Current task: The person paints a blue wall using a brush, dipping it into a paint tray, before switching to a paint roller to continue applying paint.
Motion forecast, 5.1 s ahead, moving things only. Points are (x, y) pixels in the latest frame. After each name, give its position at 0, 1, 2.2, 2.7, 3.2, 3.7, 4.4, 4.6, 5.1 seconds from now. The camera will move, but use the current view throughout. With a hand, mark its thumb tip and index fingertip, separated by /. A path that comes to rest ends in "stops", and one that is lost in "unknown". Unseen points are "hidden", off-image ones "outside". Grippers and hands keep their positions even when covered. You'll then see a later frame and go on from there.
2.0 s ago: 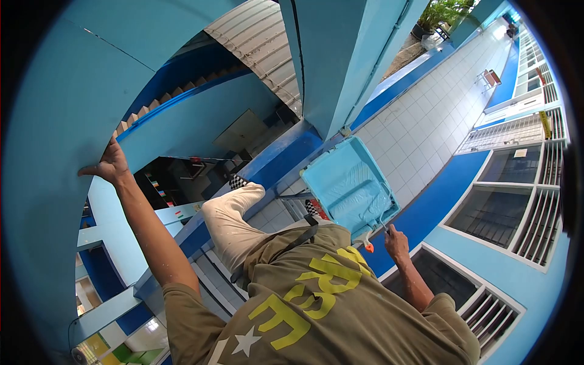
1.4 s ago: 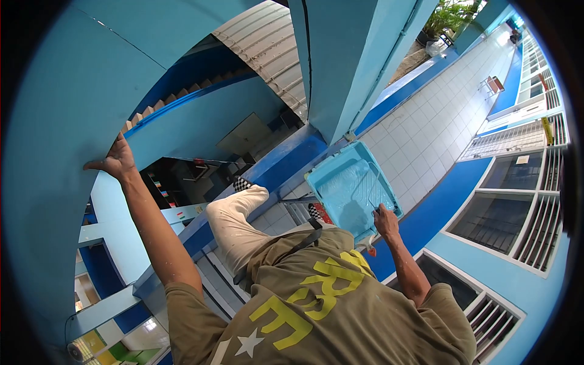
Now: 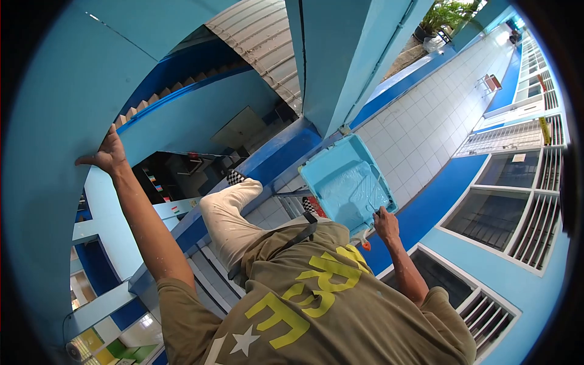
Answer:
blue paint roller: (349, 181) (361, 206) (351, 190) (356, 197) (334, 175) (269, 116) hidden hidden hidden
right hand: (375, 217)/(382, 215) (387, 235)/(393, 234) (378, 223)/(384, 223) (378, 228)/(383, 228) unknown

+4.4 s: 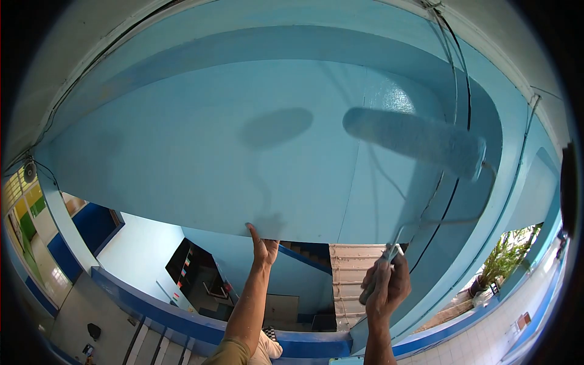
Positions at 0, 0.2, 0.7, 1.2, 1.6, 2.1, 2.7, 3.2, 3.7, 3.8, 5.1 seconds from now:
blue paint roller: (415, 141) (426, 104) (425, 80) (355, 47) (317, 44) (408, 69) (298, 51) (426, 84) (326, 53) (323, 53) (271, 53)
right hand: (388, 260)/(386, 250) (402, 228)/(402, 220) (418, 188)/(419, 183) (372, 179)/(379, 170) (361, 175)/(368, 162) (405, 183)/(407, 181) (345, 169)/(353, 156) (411, 184)/(411, 185) (352, 173)/(360, 164) (351, 172)/(359, 164) (310, 166)/(318, 154)

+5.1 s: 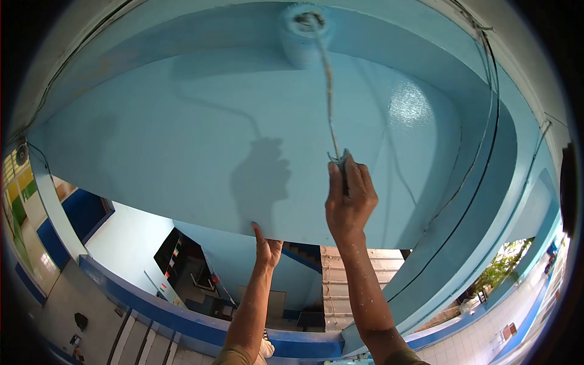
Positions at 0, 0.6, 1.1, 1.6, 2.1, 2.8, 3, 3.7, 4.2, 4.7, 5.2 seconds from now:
blue paint roller: (306, 35) (211, 42) (329, 37) (193, 35) (102, 76) (255, 37) (203, 45) (169, 53) (203, 44) (95, 89) (101, 86)
right hand: (336, 166)/(346, 154) (271, 150)/(281, 135) (367, 170)/(374, 159) (279, 148)/(286, 131) (175, 128)/(182, 115) (329, 145)/(333, 131) (290, 135)/(295, 121) (263, 123)/(267, 109) (289, 133)/(293, 118) (154, 111)/(159, 105) (166, 111)/(171, 105)

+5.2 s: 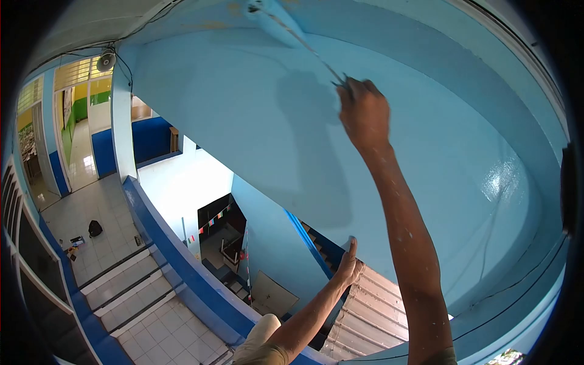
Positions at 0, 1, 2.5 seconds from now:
blue paint roller: (273, 20) (295, 20) (489, 104)
right hand: (342, 90)/(348, 86) (368, 109)/(373, 103) (481, 235)/(486, 227)

